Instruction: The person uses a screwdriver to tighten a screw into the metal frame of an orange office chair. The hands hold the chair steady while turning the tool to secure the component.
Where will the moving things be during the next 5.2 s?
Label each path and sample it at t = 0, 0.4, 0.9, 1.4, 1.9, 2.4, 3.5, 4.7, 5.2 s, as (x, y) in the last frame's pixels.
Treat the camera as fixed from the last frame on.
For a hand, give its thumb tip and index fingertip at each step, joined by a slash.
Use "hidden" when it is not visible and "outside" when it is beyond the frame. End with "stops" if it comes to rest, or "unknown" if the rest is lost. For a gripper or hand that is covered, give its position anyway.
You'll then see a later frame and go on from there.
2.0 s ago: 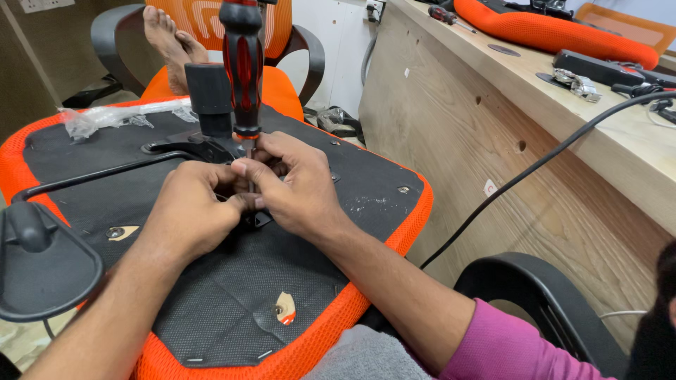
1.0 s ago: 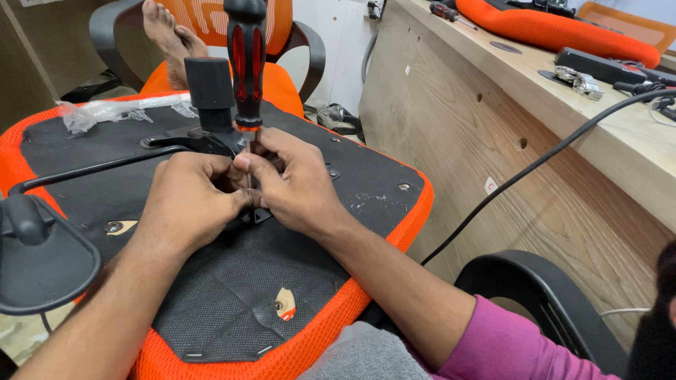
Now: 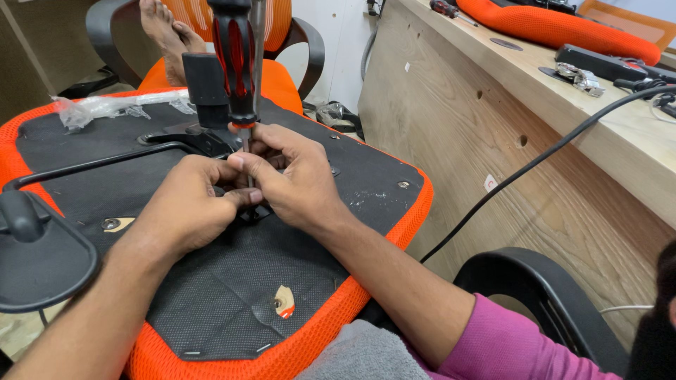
left hand: (259, 195)/(257, 190) (251, 195)/(255, 189) (260, 197)/(248, 186) (245, 197)/(253, 191) (259, 201)/(241, 193) (257, 195)/(260, 191) (262, 198)/(251, 191) (271, 218)/(246, 209) (263, 209)/(252, 202)
right hand: (238, 159)/(233, 140) (235, 158)/(236, 151) (241, 156)/(239, 152) (231, 158)/(235, 137) (236, 159)/(244, 159) (243, 153)/(237, 150) (238, 156)/(238, 141) (236, 150)/(239, 150) (240, 148)/(240, 140)

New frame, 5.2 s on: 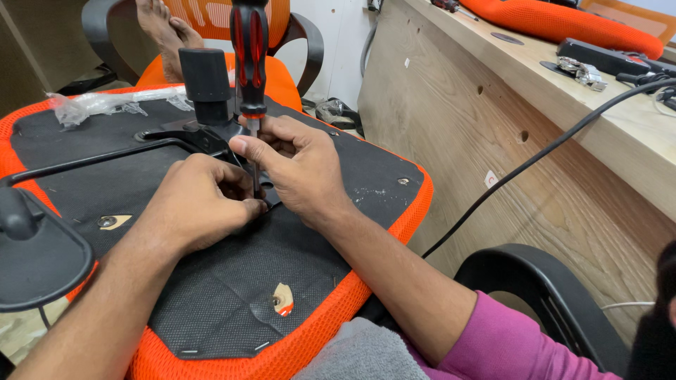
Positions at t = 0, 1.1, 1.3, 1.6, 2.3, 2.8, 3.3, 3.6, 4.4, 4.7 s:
left hand: (261, 205)/(250, 198) (257, 207)/(246, 199) (261, 207)/(248, 201) (268, 209)/(241, 205) (258, 206)/(255, 196) (266, 207)/(241, 203) (267, 206)/(244, 205) (264, 213)/(248, 198) (269, 216)/(237, 211) (269, 211)/(240, 209)
right hand: (238, 143)/(238, 135) (242, 142)/(232, 128) (241, 146)/(229, 131) (242, 146)/(234, 128) (236, 144)/(243, 141) (240, 148)/(234, 129) (243, 140)/(241, 123) (246, 138)/(246, 134) (246, 141)/(250, 142) (244, 141)/(244, 137)

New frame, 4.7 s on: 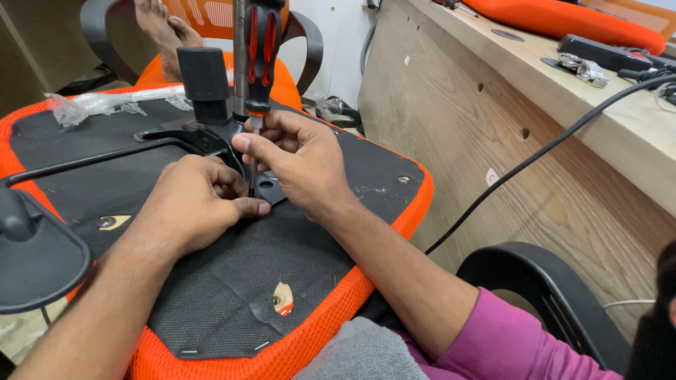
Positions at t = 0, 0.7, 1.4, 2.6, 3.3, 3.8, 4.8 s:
red and black screwdriver: (259, 89) (255, 90) (246, 91) (249, 90) (250, 93) (238, 90) (238, 90)
left hand: (269, 210)/(239, 208) (266, 207)/(248, 197) (260, 200)/(256, 194) (257, 190)/(257, 191) (261, 190)/(255, 192) (251, 188)/(251, 185) (262, 185)/(250, 168)
right hand: (243, 139)/(243, 135) (237, 143)/(245, 139) (244, 143)/(236, 125) (240, 147)/(234, 127) (233, 150)/(233, 134) (234, 147)/(235, 152) (239, 146)/(233, 130)

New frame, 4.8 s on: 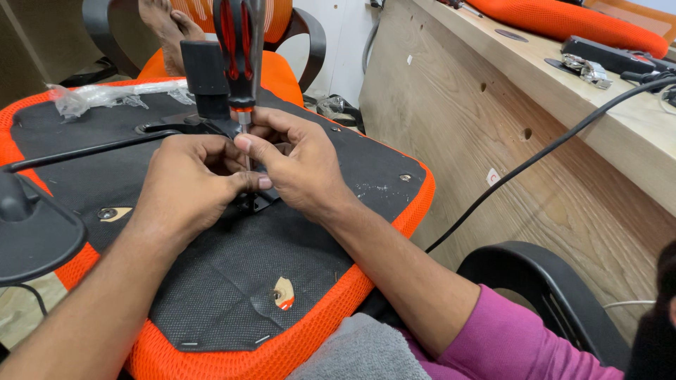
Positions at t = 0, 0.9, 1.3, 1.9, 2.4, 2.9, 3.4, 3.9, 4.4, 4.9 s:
left hand: (263, 182)/(252, 164) (256, 183)/(263, 167) (244, 178)/(258, 161) (262, 185)/(258, 173) (260, 181)/(265, 179) (250, 184)/(255, 174) (261, 187)/(252, 182) (263, 191)/(252, 183) (264, 194)/(237, 195) (255, 189)/(247, 181)
right hand: (241, 142)/(235, 126) (238, 143)/(240, 140) (233, 144)/(236, 138) (235, 144)/(237, 132) (246, 137)/(233, 116) (240, 143)/(242, 127) (241, 144)/(236, 130) (239, 147)/(231, 122) (237, 146)/(235, 126) (233, 151)/(231, 132)

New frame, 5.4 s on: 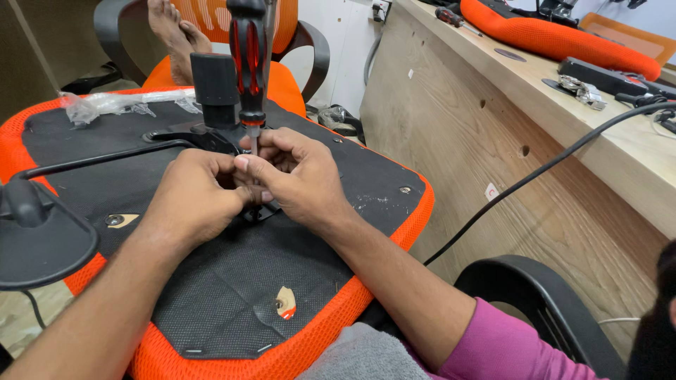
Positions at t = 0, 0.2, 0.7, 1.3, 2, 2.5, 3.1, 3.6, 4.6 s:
red and black screwdriver: (251, 98) (253, 97) (245, 95) (256, 101) (271, 118) (257, 90) (273, 107) (262, 88) (260, 86)
left hand: (264, 190)/(262, 187) (260, 193)/(262, 186) (258, 192)/(257, 186) (260, 183)/(268, 183) (266, 198)/(274, 198) (250, 177)/(258, 178) (253, 189)/(262, 189) (249, 169)/(253, 172) (247, 166)/(246, 170)
right hand: (242, 160)/(243, 146) (239, 160)/(241, 142) (245, 154)/(249, 128) (247, 138)/(241, 150) (250, 158)/(256, 169) (234, 135)/(240, 144) (243, 148)/(246, 152) (232, 127)/(238, 131) (226, 127)/(234, 132)

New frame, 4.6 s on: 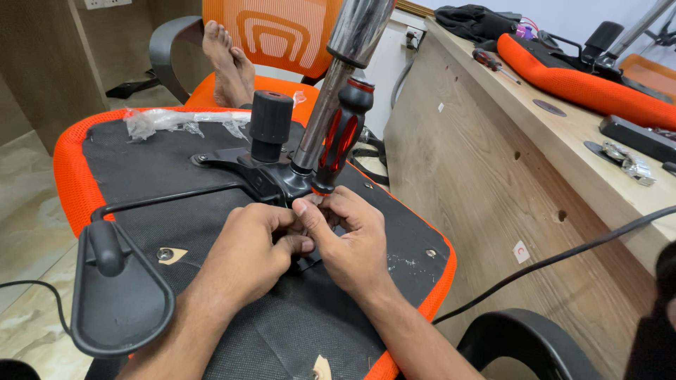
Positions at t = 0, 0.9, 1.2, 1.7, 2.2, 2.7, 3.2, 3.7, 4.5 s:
red and black screwdriver: (331, 166) (326, 177) (328, 178) (320, 179) (320, 185) (326, 183) (321, 180) (317, 179) (315, 182)
left hand: (310, 238)/(307, 238) (310, 237)/(312, 231) (309, 240)/(312, 234) (305, 253)/(311, 242) (302, 259)/(308, 249) (313, 263)/(306, 253) (300, 260)/(308, 252) stops
right hand: (300, 208)/(303, 208) (296, 215)/(301, 210) (299, 215)/(303, 212) (297, 228)/(304, 222) (298, 235)/(303, 231) (301, 227)/(309, 201) (294, 235)/(304, 213) (299, 237)/(300, 220) (301, 235)/(298, 217)

